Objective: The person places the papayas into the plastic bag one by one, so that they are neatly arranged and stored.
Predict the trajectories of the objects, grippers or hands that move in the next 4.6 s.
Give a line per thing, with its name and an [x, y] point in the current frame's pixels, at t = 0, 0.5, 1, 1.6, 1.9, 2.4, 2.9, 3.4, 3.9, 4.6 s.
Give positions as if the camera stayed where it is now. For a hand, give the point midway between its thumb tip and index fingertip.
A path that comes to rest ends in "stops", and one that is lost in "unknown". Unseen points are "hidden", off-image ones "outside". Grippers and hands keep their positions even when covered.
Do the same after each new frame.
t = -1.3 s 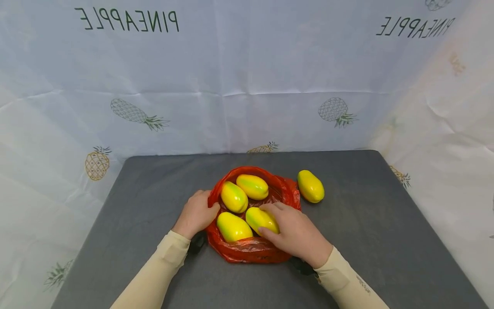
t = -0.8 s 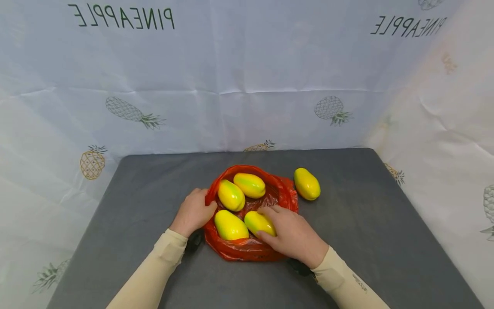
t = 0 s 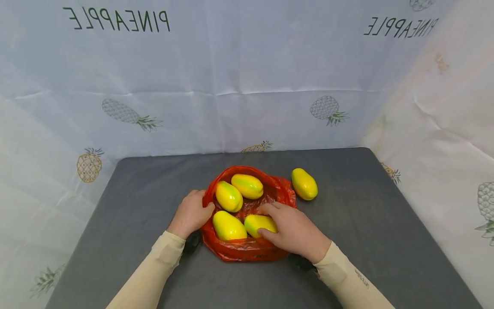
yellow papaya: [304, 184] [304, 184] [304, 181] [304, 182] [303, 181] [304, 181] [305, 180] [304, 180] [306, 179] [304, 171]
right hand: [258, 223] [275, 186] [298, 174] [303, 174] [301, 176] [301, 178] [303, 178] [302, 178] [304, 177] [302, 171]

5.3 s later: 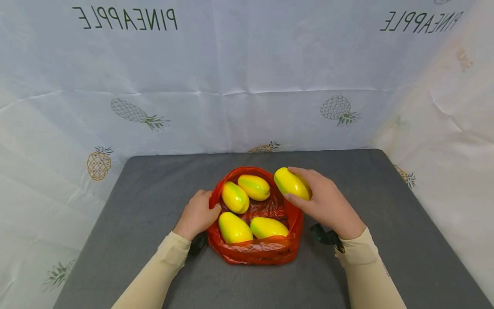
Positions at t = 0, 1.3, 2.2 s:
yellow papaya: [292, 185] [271, 201] [272, 205]
right hand: [288, 184] [266, 203] [268, 206]

